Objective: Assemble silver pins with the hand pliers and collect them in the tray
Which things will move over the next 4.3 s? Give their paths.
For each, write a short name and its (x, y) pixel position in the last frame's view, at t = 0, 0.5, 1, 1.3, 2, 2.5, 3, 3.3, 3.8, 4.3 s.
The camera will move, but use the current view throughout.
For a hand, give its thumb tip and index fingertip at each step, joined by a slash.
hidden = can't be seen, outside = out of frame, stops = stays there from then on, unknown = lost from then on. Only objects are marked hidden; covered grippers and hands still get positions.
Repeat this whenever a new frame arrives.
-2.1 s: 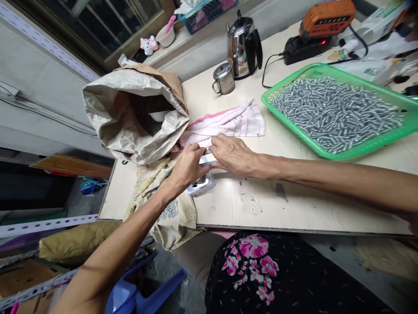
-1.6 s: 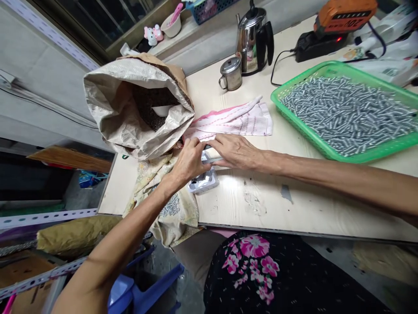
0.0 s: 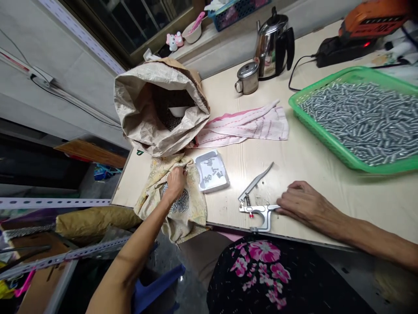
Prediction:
silver hand pliers: (260, 204) (257, 202) (255, 201) (257, 197) (259, 201) (256, 202) (270, 205) (272, 204) (276, 205) (219, 169)
small silver pin: hidden (183, 169) (248, 210) (248, 212) (247, 216) (248, 218) hidden hidden hidden hidden
left hand: (185, 172)/(185, 174) (182, 173)/(183, 173) (255, 212)/(247, 215) (254, 211)/(245, 215) (253, 218)/(247, 220) (248, 216)/(244, 222) (268, 209)/(270, 186) (271, 207)/(267, 202) (274, 210)/(274, 196) (237, 175)/(247, 188)
right hand: (276, 207)/(283, 209) (273, 202)/(277, 204) (280, 198)/(280, 206) (280, 196)/(279, 204) (272, 209)/(265, 173) (277, 206)/(274, 190) (280, 207)/(276, 193) (283, 203)/(281, 207) (286, 214)/(284, 206) (238, 176)/(242, 162)

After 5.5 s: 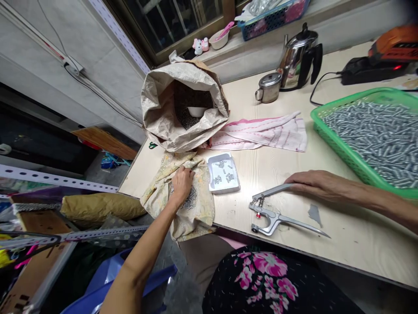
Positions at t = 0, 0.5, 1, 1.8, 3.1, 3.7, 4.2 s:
silver hand pliers: hidden (273, 208) (269, 205) (272, 206) (272, 209) (288, 212) (294, 210)
small silver pin: hidden hidden (190, 166) (262, 218) (262, 225) hidden hidden
left hand: (192, 172)/(191, 173) (191, 172)/(190, 173) (189, 169)/(188, 171) (268, 216)/(259, 221) (269, 224)/(259, 230) (285, 217)/(290, 192) (291, 213)/(286, 213)

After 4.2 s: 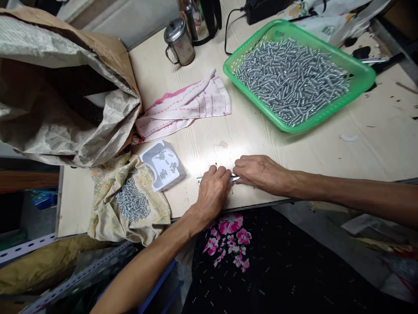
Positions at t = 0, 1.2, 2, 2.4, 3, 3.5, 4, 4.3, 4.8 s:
silver hand pliers: (232, 179) (158, 161) (156, 167) (176, 159) (222, 186) (219, 187) (216, 182) stops
small silver pin: hidden hidden hidden hidden hidden (123, 177) (205, 197) (210, 197) (211, 199)
left hand: (231, 182)/(228, 183) (172, 160)/(179, 165) (169, 171)/(181, 173) (154, 181)/(162, 182) (132, 177)/(136, 177) (123, 179)/(127, 176) (208, 197)/(205, 199) (213, 197)/(209, 202) (217, 197)/(209, 203)
right hand: (234, 178)/(241, 180) (185, 143)/(187, 139) (181, 141)/(188, 141) (196, 134)/(201, 134) (229, 161)/(229, 160) (227, 182)/(222, 172) (231, 185)/(228, 187) stops

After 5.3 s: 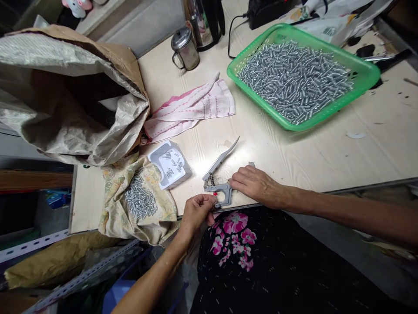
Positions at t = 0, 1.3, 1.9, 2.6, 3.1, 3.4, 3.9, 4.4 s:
silver hand pliers: (221, 183) (231, 181) (239, 174) (193, 173) (160, 160) (162, 157) (212, 169) (224, 182)
left hand: (219, 197)/(216, 203) (234, 190)/(227, 166) (240, 177)/(236, 179) (203, 158)/(204, 165) (161, 133)/(163, 143) (156, 125)/(162, 135) (137, 178)/(140, 181) (139, 181)/(143, 178)
right hand: (237, 185)/(233, 187) (239, 185)/(234, 171) (243, 173)/(248, 174) (215, 167)/(217, 161) (183, 152)/(190, 150) (184, 147)/(191, 149) (248, 167)/(233, 161) (252, 185)/(246, 179)

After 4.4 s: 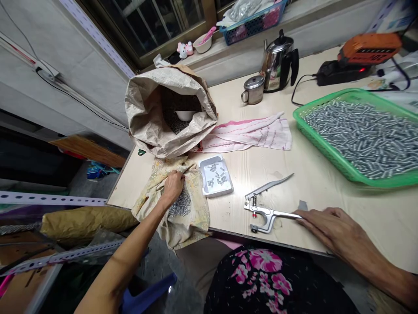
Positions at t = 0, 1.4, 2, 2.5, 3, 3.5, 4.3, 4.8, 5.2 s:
silver hand pliers: (266, 208) (266, 205) (267, 206) (266, 206) (264, 209) (266, 210) (279, 212) (254, 188) (226, 165)
small silver pin: hidden (242, 213) (256, 217) (255, 218) (254, 224) (255, 225) hidden hidden hidden
left hand: (182, 179)/(184, 177) (242, 213)/(242, 214) (264, 217)/(252, 220) (263, 218)/(252, 223) (258, 225)/(252, 229) (259, 225)/(253, 229) (279, 220)/(280, 194) (254, 190)/(258, 173) (229, 167)/(229, 165)
right hand: (303, 223)/(293, 215) (298, 214)/(293, 214) (305, 218)/(298, 223) (298, 215)/(299, 223) (293, 218)/(292, 224) (286, 221)/(280, 191) (293, 226)/(289, 200) (273, 189)/(269, 173) (236, 161)/(236, 161)

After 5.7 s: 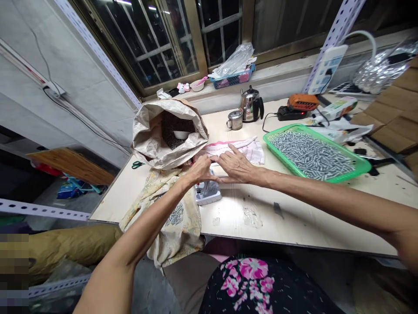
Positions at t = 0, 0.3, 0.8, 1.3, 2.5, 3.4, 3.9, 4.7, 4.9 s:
silver hand pliers: (209, 174) (210, 175) (208, 172) (209, 176) (249, 209) stops
small silver pin: hidden hidden hidden hidden (194, 192) (241, 220) (242, 224) (243, 221) (243, 220)
left hand: (220, 179)/(217, 163) (222, 163)/(215, 160) (205, 149)/(205, 153) (177, 193)/(176, 196) (194, 192)/(193, 194) (245, 219)/(238, 226) (245, 222)/(240, 230) (256, 237)/(261, 235) (244, 219)/(243, 225)
right hand: (217, 177)/(212, 158) (219, 177)/(212, 155) (223, 170)/(226, 173) (224, 173)/(228, 177) (271, 213)/(263, 211) (273, 211)/(269, 216) (275, 214)/(269, 219) (253, 187)/(255, 189) (263, 210)/(265, 206)

